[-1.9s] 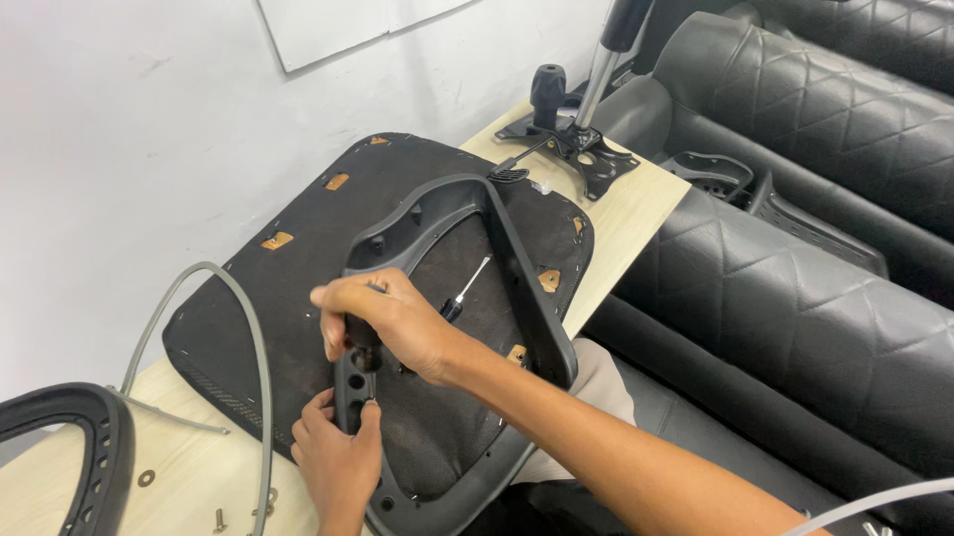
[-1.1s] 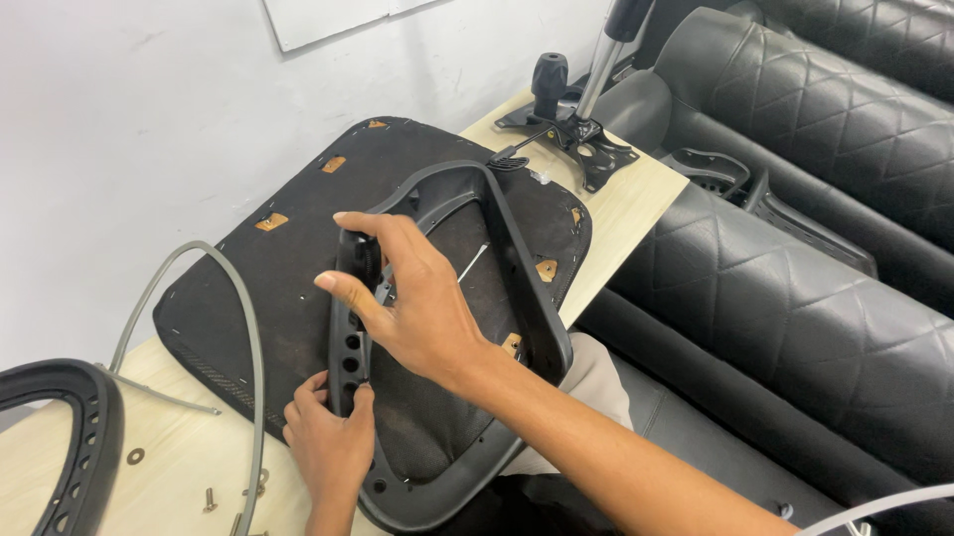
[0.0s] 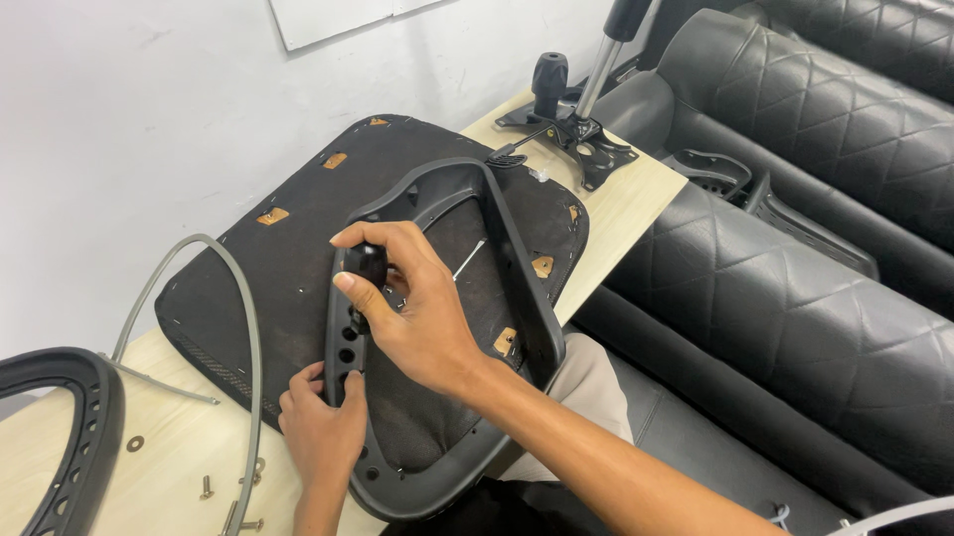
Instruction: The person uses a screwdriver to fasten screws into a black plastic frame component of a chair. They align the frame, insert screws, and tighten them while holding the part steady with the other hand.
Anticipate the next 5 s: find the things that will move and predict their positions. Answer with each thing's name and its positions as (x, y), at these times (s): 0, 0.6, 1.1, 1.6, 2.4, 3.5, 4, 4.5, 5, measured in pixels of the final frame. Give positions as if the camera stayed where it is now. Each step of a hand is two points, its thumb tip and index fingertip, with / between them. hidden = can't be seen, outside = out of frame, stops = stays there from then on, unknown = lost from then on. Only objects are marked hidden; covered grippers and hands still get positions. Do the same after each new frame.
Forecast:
black plastic armrest frame: (343, 262) (352, 266) (349, 264) (349, 265) (359, 238) (345, 260) (345, 262) (347, 275) (340, 274)
large black-handled screwdriver: (362, 305) (377, 313) (375, 310) (374, 310) (323, 331) (365, 308) (368, 311) (371, 316) (363, 322)
left hand: (359, 375)/(316, 370) (360, 380)/(318, 372) (350, 382)/(319, 371) (356, 382)/(320, 371) (361, 379)/(317, 369) (399, 456)/(354, 386) (387, 443)/(357, 375) (402, 439)/(357, 376) (396, 442)/(342, 383)
right hand: (336, 278)/(336, 245) (364, 270)/(372, 236) (380, 266)/(392, 230) (381, 268)/(394, 233) (327, 321)/(276, 281) (344, 269)/(336, 235) (349, 276)/(343, 240) (353, 266)/(350, 261) (349, 279)/(345, 269)

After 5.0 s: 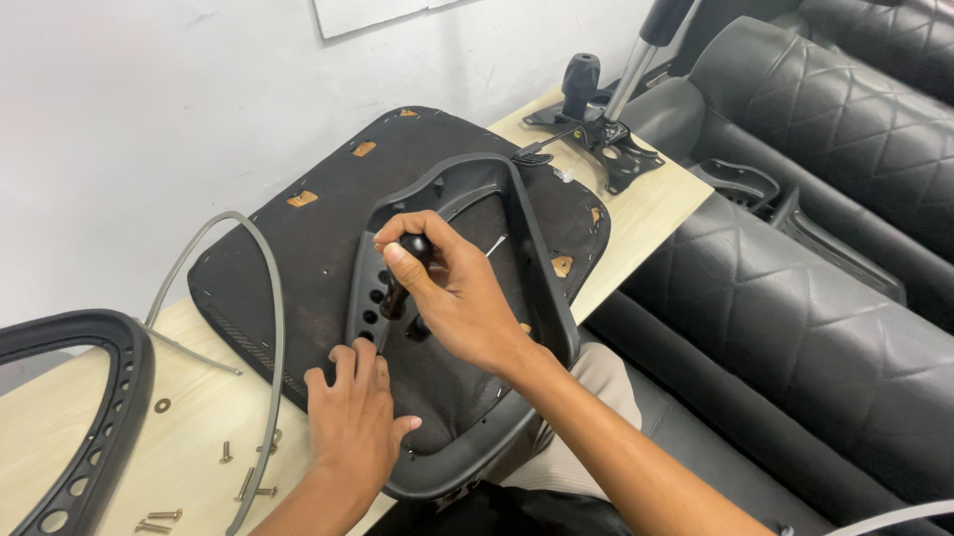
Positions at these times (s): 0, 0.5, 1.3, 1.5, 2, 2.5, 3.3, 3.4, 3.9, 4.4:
black plastic armrest frame: (370, 253) (381, 247) (386, 242) (382, 245) stops
large black-handled screwdriver: (396, 295) (414, 292) (432, 283) (450, 275) (470, 263) (474, 273) (495, 273) (491, 282) (484, 283) (449, 293)
left hand: (413, 420)/(365, 359) (411, 418)/(373, 356) (375, 355)/(348, 338) (366, 356)/(330, 350) (365, 366)/(335, 361) (372, 356)/(334, 348) (381, 358)/(330, 343) (380, 355)/(330, 343) (377, 353)/(332, 339) (389, 373)/(333, 338)
right hand: (387, 252)/(382, 243) (420, 243)/(411, 236) (461, 240)/(455, 232) (485, 228)/(481, 215) (549, 217)/(543, 213) (542, 221)/(538, 218) (525, 187)/(516, 177) (516, 192)/(505, 187) (521, 198)/(508, 195) (510, 212)/(495, 224)

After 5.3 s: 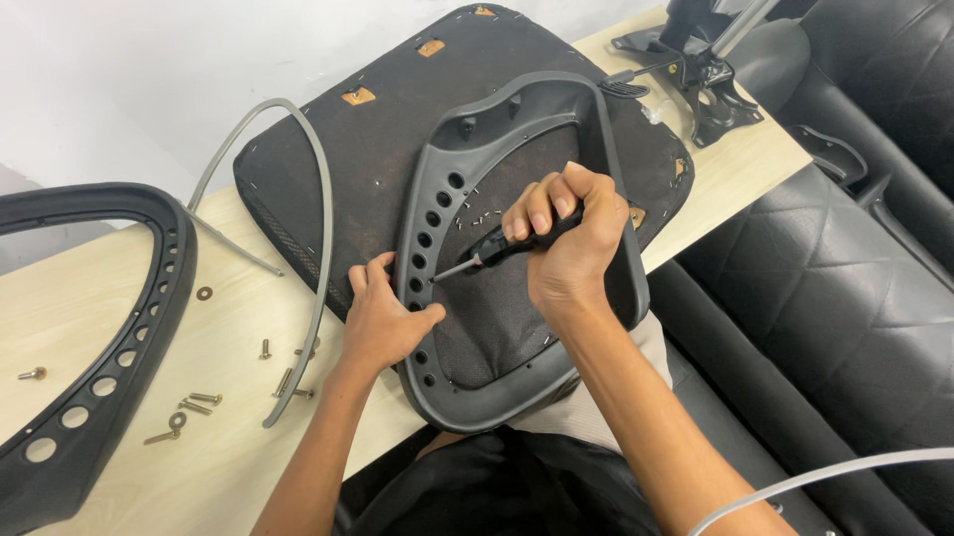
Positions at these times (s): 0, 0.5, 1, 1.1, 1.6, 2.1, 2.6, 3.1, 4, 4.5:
black plastic armrest frame: (441, 165) (440, 166) (427, 171) (423, 195) (406, 215) (423, 175) (430, 182) (436, 174) (413, 207) (435, 179)
large black-handled screwdriver: (498, 246) (479, 241) (454, 212) (451, 209) (448, 214) (467, 223) (479, 219) (472, 218) (467, 245) (493, 244)
left hand: (437, 315)/(382, 257) (420, 277)/(392, 262) (422, 280)/(394, 265) (423, 280)/(393, 265) (419, 281)/(391, 270) (420, 279)/(385, 268) (419, 288)/(387, 267) (420, 288)/(384, 271) (426, 296)/(378, 277) (427, 292)/(379, 277)
right hand: (579, 166)/(570, 217) (526, 147)/(536, 202) (488, 99)/(454, 149) (489, 105)/(439, 155) (461, 114)/(450, 158) (467, 109)/(460, 185) (519, 96)/(483, 161) (518, 83)/(489, 152) (454, 157)/(457, 218) (509, 154)/(508, 208)

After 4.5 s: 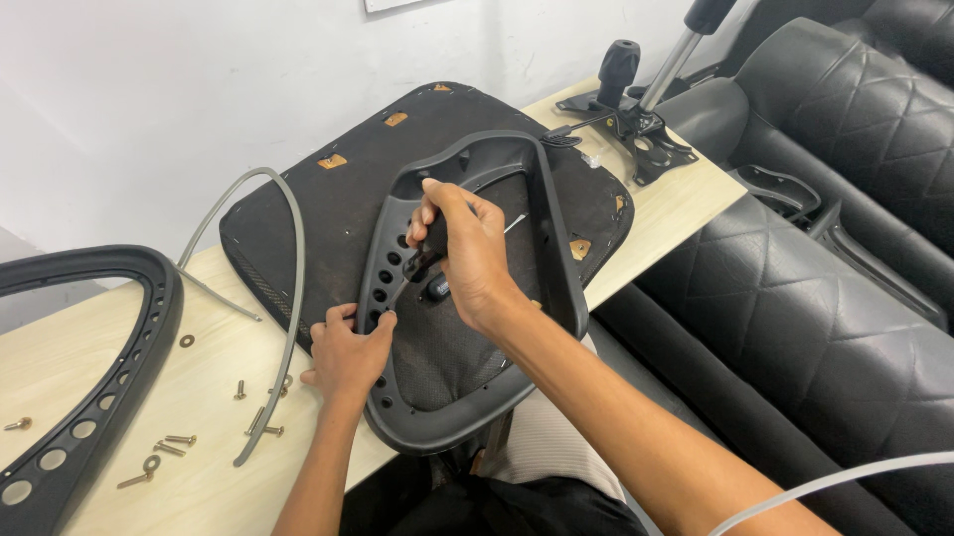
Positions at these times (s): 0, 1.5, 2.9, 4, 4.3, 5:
large black-handled screwdriver: (423, 256) (503, 295) (513, 296) (489, 287) stops
left hand: (392, 320)/(349, 311) (384, 328)/(355, 327) (389, 263)/(357, 261) (405, 254)/(356, 262) stops
right hand: (429, 183)/(433, 226) (461, 219)/(464, 221) (462, 247)/(465, 241) (421, 249)/(426, 247) (418, 247)/(425, 246) (415, 250)/(432, 249)

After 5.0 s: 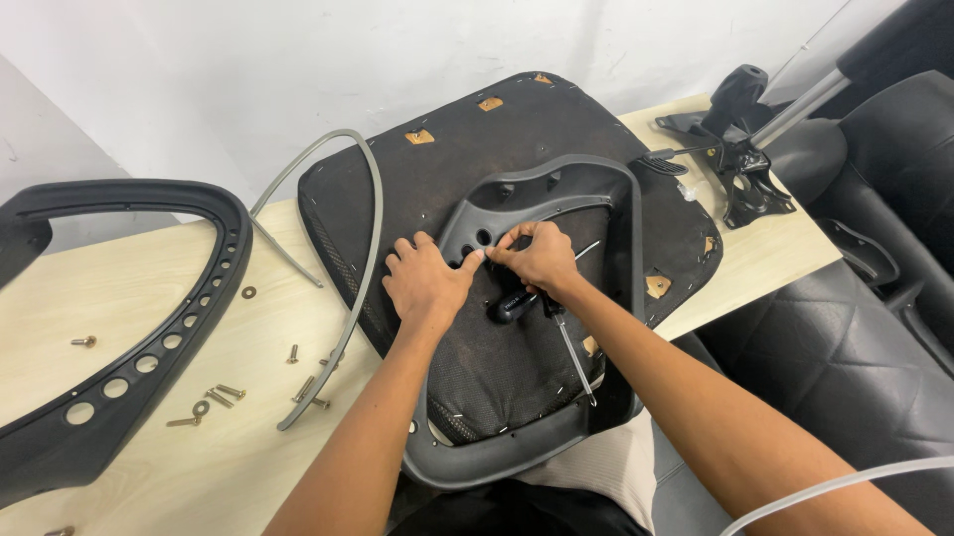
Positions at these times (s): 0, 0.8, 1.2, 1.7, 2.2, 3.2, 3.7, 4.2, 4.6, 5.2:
large black-handled screwdriver: (555, 310) (559, 249) (555, 220) (549, 220) (535, 221) (538, 245) (539, 239) (511, 217) (518, 214) (557, 214)
left hand: (482, 258)/(423, 252) (485, 259)/(422, 250) (484, 259)/(420, 254) (486, 259)/(421, 254) (485, 259)/(420, 253) (485, 260)/(422, 253) (484, 259)/(422, 252) (476, 270)/(453, 225) (474, 275)/(475, 260) (459, 307)/(485, 247)
right hand: (489, 254)/(506, 256) (573, 212)/(609, 187) (566, 203)/(609, 170) (548, 209)/(587, 168) (538, 227)/(544, 181) (533, 263)/(554, 228) (543, 238)/(569, 205) (506, 188)/(498, 161) (519, 194)/(518, 152) (556, 184)/(583, 152)

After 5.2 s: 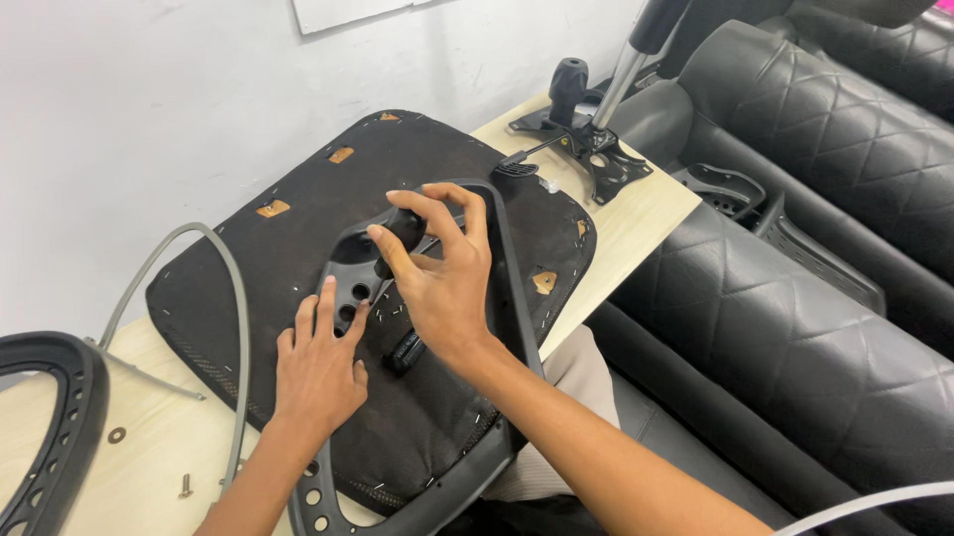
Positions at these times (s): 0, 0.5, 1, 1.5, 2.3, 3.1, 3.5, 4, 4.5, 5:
large black-handled screwdriver: (386, 261) (380, 263) (359, 273) (384, 261) (396, 256) (383, 279) (386, 282) (390, 284) (392, 288) (393, 268)
left hand: (354, 368)/(363, 299) (356, 366)/(365, 302) (378, 343)/(364, 306) (369, 317)/(360, 309) (369, 318)/(357, 312) (370, 319)/(356, 315) (372, 317)/(358, 313) (372, 320)/(358, 306) (374, 318)/(360, 309) (377, 314)/(362, 306)
right hand: (375, 231)/(389, 194) (381, 246)/(358, 201) (348, 257)/(328, 229) (394, 228)/(366, 193) (426, 234)/(404, 209) (384, 289)/(375, 261) (377, 273)/(373, 253) (374, 251)/(397, 233) (381, 265)/(399, 204) (387, 267)/(394, 204)

